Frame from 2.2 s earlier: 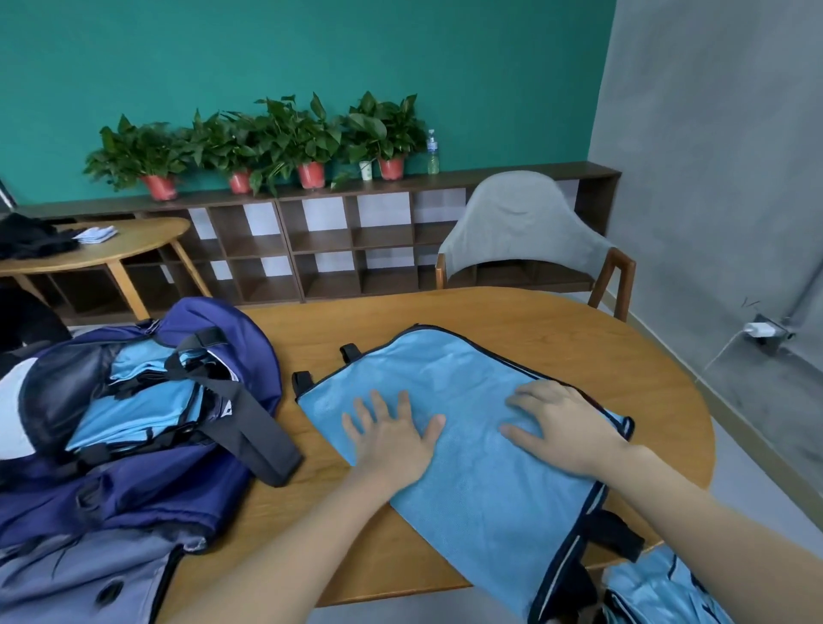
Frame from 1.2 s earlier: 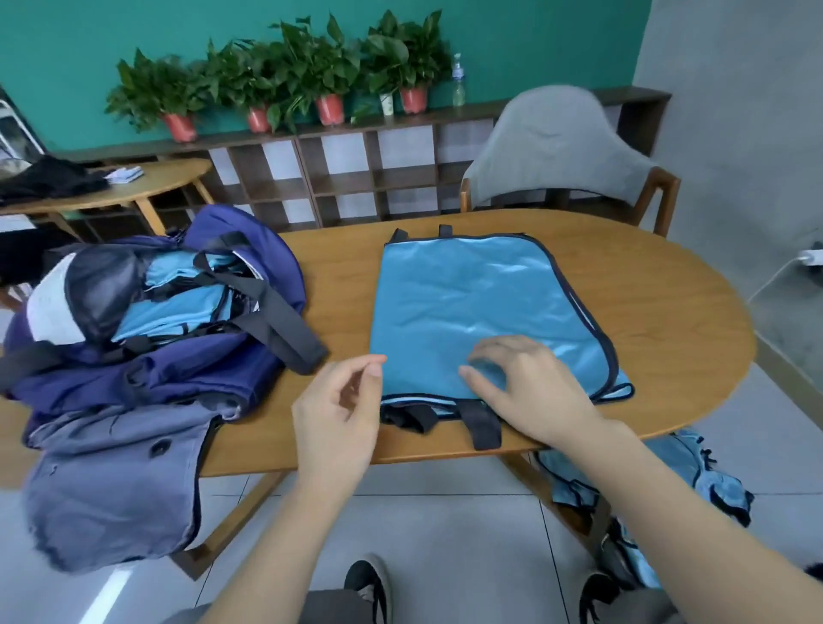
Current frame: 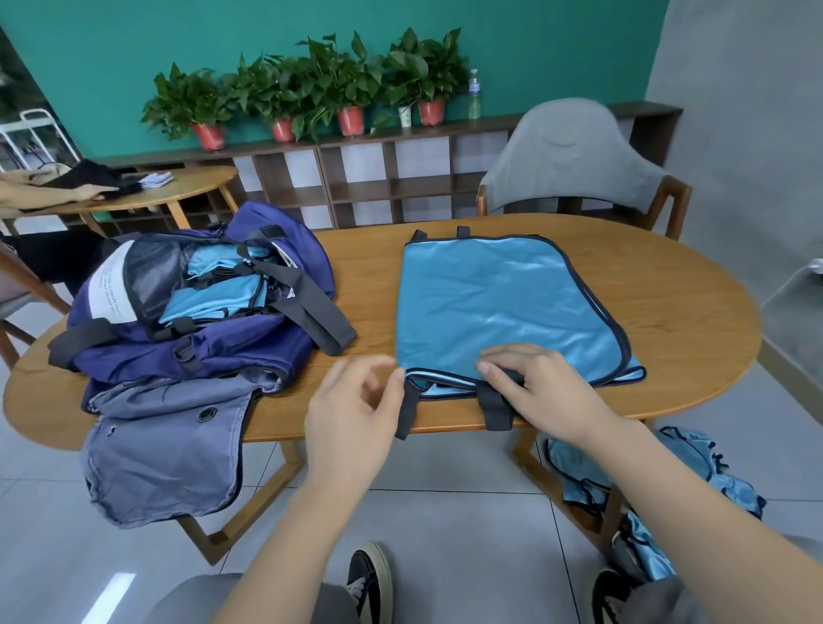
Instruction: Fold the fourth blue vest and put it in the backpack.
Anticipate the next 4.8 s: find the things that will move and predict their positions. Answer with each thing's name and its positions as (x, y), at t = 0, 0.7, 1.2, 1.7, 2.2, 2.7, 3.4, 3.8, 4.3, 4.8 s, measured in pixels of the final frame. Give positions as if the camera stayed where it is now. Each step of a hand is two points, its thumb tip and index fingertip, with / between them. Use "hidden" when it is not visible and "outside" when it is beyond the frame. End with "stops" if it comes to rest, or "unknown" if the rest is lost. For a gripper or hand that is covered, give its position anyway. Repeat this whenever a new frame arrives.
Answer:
blue vest with black trim: (504, 313) (505, 334) (536, 370) (520, 356) (527, 359) (525, 368) (509, 355) (509, 365) (514, 353) (507, 343)
left hand: (400, 370)/(396, 365) (428, 441)/(418, 400) (416, 375)/(416, 372) (420, 331)/(421, 324) (420, 300)/(423, 292) (427, 309)/(407, 299) (440, 278)/(415, 258) (451, 317)/(439, 290) (527, 360)/(491, 336) (501, 352)/(458, 311)
right hand: (485, 366)/(480, 372) (596, 431)/(590, 387) (629, 385)/(626, 378) (573, 325)/(576, 324) (580, 293)/(581, 298) (560, 307)/(572, 302) (480, 283)/(494, 243) (485, 309)/(482, 295) (486, 325)/(475, 313) (513, 312)/(506, 294)

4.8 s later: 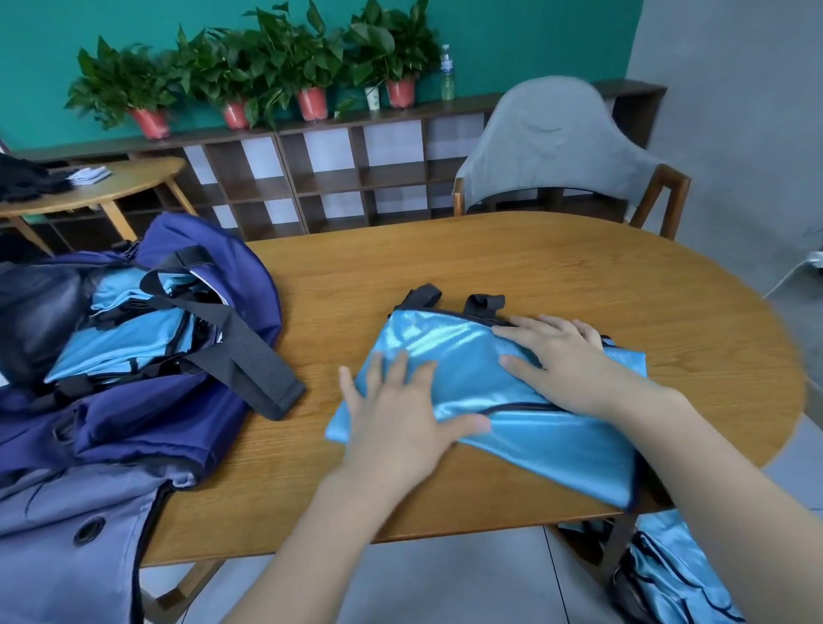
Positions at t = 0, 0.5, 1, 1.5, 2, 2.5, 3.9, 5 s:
blue vest with black trim: (495, 392) (491, 367) (498, 402) (537, 442) (520, 399) (509, 379) (517, 392) (532, 413)
left hand: (489, 414)/(433, 351) (445, 387)/(447, 361) (501, 555)/(481, 476) (457, 498)/(459, 500) (427, 348)/(431, 357) (410, 340)/(411, 356) (510, 459)/(497, 427) (482, 396)/(485, 388)
right hand: (502, 352)/(492, 324) (533, 363)/(537, 344) (565, 553)/(542, 459) (649, 511)/(646, 517) (577, 340)/(599, 356) (541, 325)/(547, 330) (543, 390)/(536, 381) (573, 409)/(579, 408)

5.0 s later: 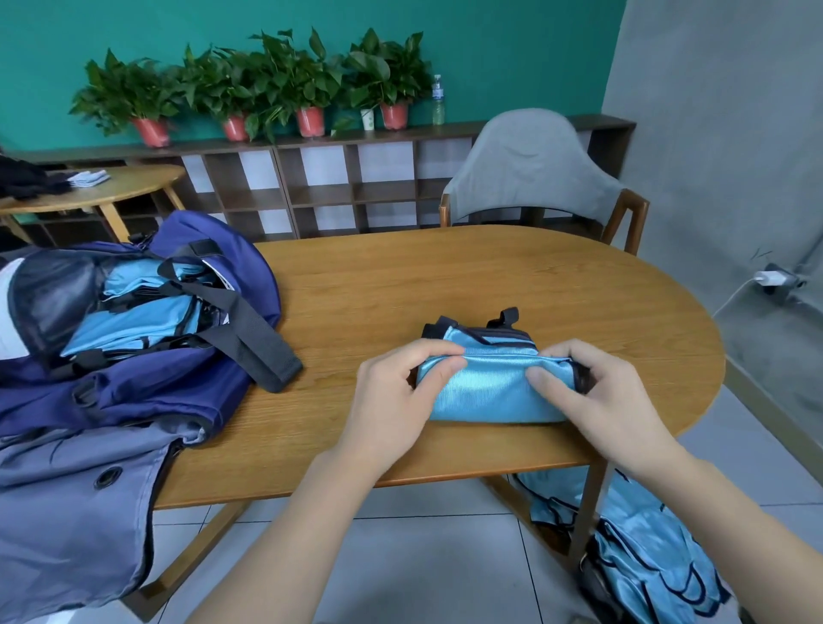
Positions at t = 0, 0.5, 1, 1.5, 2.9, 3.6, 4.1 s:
blue vest with black trim: (495, 377) (490, 374) (487, 370) (493, 388) (479, 415) (424, 383) (178, 432)
left hand: (455, 362)/(458, 357) (453, 337)/(454, 328) (446, 360)/(453, 361) (480, 379)/(465, 404) (448, 400)/(466, 394) (409, 396)/(411, 369) (221, 419)/(224, 380)
right hand: (528, 373)/(533, 373) (513, 338)/(519, 345) (521, 331)/(533, 331) (499, 377)/(524, 361) (510, 385)/(495, 395) (470, 371)/(463, 347) (301, 406)/(295, 390)

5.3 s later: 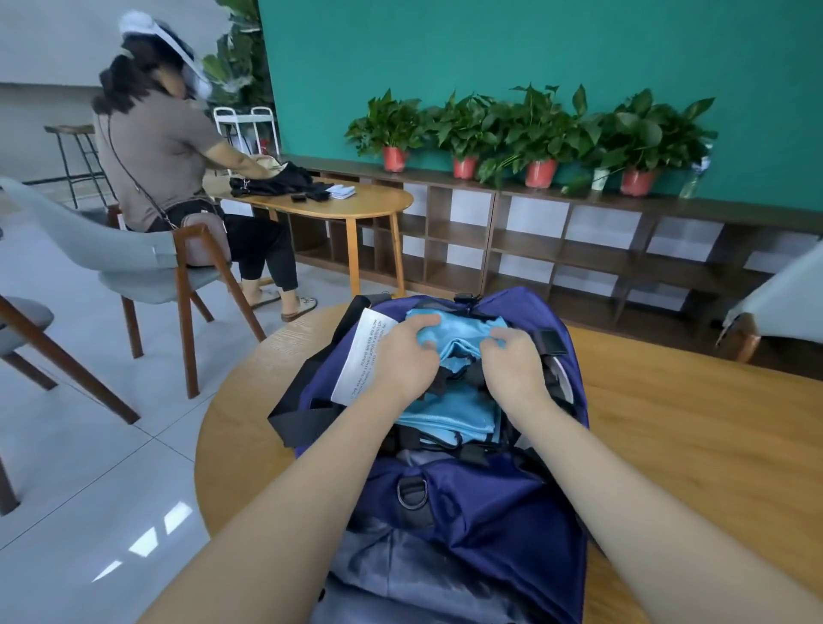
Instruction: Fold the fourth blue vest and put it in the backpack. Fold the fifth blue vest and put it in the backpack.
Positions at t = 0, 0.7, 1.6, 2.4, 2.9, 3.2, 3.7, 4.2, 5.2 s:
blue vest with black trim: (457, 341) (497, 343) (514, 342) (507, 339) stops
left hand: (422, 342)/(434, 318) (465, 334)/(483, 315) (495, 336)/(478, 316) outside outside outside outside outside unknown
right hand: (482, 346)/(474, 344) (502, 344)/(525, 327) (534, 376)/(554, 321) outside outside outside outside outside unknown

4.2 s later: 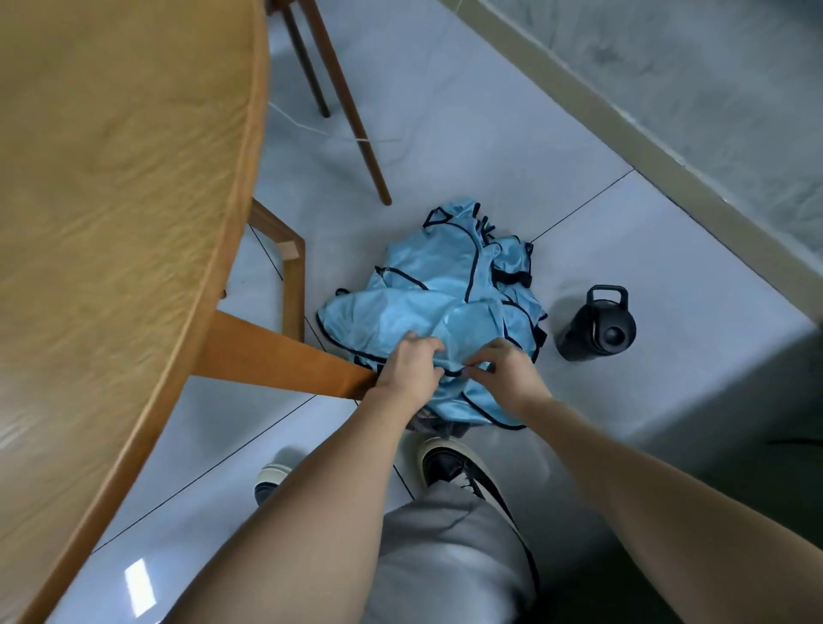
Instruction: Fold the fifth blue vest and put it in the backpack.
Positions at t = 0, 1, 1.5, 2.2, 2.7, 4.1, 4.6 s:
blue vest with black trim: (437, 322) (502, 437) hidden hidden outside outside outside

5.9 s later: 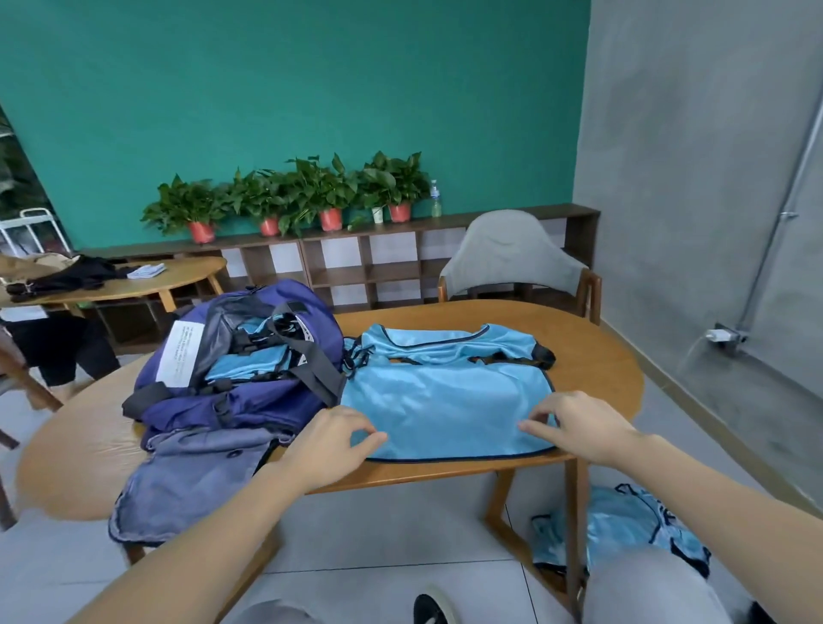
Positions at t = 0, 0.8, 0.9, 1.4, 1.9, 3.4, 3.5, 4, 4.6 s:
blue vest with black trim: (447, 392) (455, 406) (457, 405) (451, 386) (448, 385) (455, 400) (461, 394) (474, 278) (498, 262)
left hand: (386, 431)/(375, 437) (458, 331)/(457, 326) (466, 334)/(462, 324) (434, 298)/(439, 297) (353, 329)/(366, 326) (352, 453)/(356, 448) (349, 407)/(353, 402) outside outside
right hand: (519, 422)/(529, 427) (482, 334)/(475, 330) (477, 327)/(476, 327) (488, 290)/(487, 291) (524, 315)/(516, 311) (564, 438)/(569, 437) (572, 405)/(576, 404) (704, 21)/(698, 16) outside

